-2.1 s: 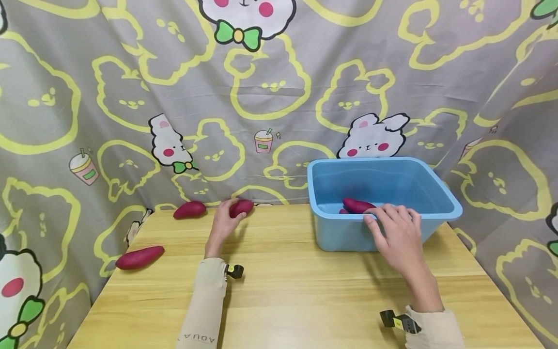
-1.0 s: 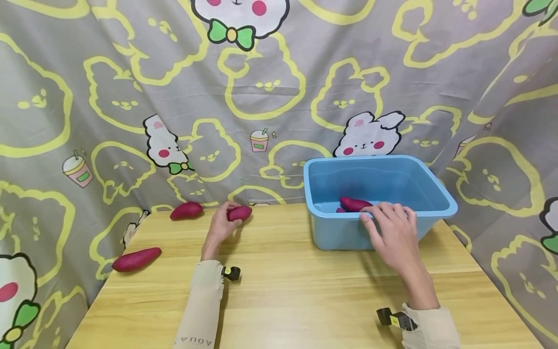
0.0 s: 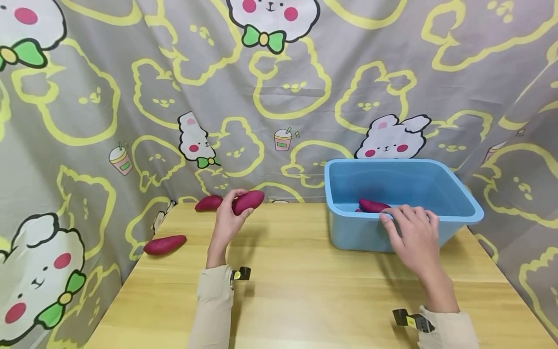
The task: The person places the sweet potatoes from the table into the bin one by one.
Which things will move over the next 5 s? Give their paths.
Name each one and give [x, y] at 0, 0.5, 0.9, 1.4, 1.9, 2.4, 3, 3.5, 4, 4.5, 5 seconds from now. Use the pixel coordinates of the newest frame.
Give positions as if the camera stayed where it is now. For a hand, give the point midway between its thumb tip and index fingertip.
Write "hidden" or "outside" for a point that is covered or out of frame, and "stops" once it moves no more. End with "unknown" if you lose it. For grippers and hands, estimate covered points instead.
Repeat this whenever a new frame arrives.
plump purple sweet potato: [248, 202] [246, 204] [246, 205] [245, 203] [246, 202] [251, 198] [264, 196] [278, 193] [292, 190] [306, 188] [315, 186]
left hand: [250, 204] [246, 204] [247, 206] [247, 203] [247, 202] [252, 198] [266, 195] [279, 191] [293, 190] [305, 188] [313, 186]

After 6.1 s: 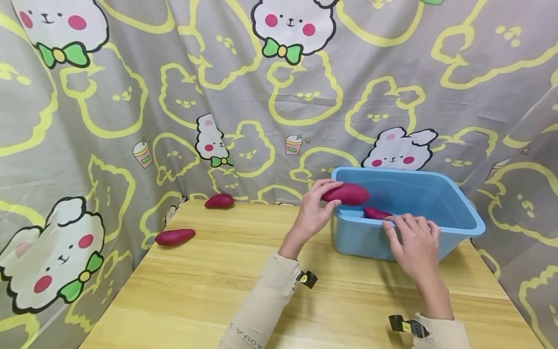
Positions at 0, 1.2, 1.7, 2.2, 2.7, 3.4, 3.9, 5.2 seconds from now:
left hand: [345, 194] [358, 202] [345, 203] [319, 202] [297, 203] [265, 196] [252, 196] [208, 200]

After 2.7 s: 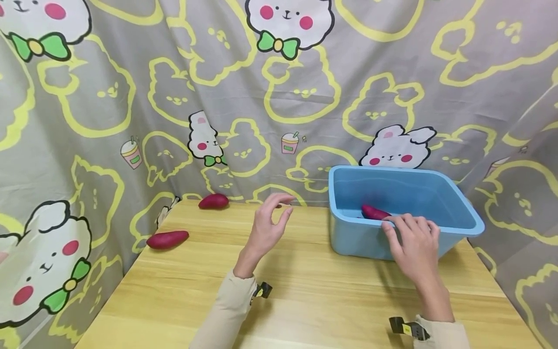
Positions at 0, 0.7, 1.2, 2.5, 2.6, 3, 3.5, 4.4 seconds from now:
left hand: [295, 204] [261, 197] [248, 197] [202, 201] [199, 202] [192, 206] [184, 215] [180, 236]

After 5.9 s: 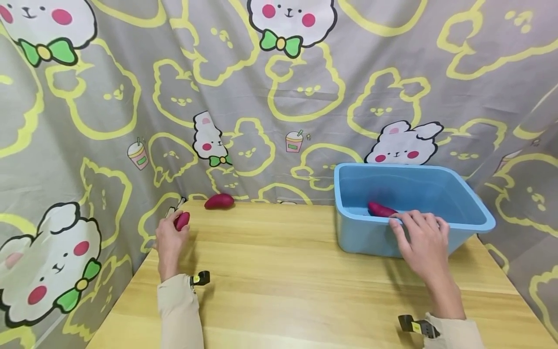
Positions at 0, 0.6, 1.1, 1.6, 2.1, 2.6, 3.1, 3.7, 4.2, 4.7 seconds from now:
long purple sweet potato: [180, 223] [178, 217] [178, 213] [179, 210] [183, 207] [183, 206] [190, 202] [195, 200] [202, 199] [211, 198]
left hand: [181, 220] [180, 214] [180, 209] [180, 206] [183, 203] [185, 200] [193, 197] [199, 193] [206, 191] [214, 189]

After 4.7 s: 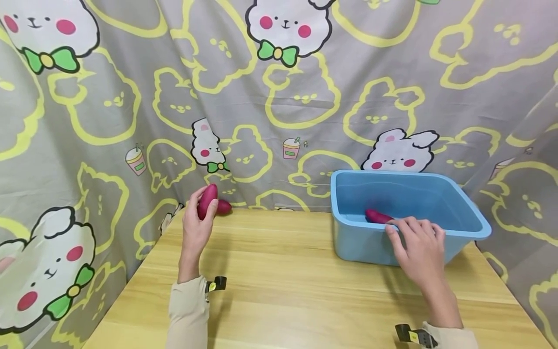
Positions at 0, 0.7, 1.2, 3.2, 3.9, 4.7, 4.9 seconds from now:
long purple sweet potato: [207, 202] [228, 202] [231, 201] [274, 194] [285, 190] [301, 193] [304, 193]
left hand: [211, 194] [231, 195] [234, 194] [279, 194] [287, 190] [303, 196] [304, 196]

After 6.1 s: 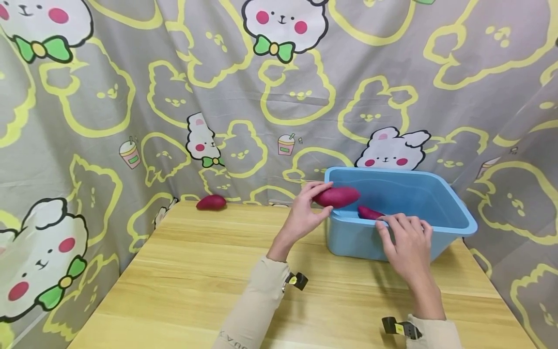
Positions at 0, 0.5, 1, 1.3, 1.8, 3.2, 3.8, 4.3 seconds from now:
left hand: [334, 196] [343, 197] [347, 197] [328, 190] [283, 185] [208, 183] [211, 195] [216, 200]

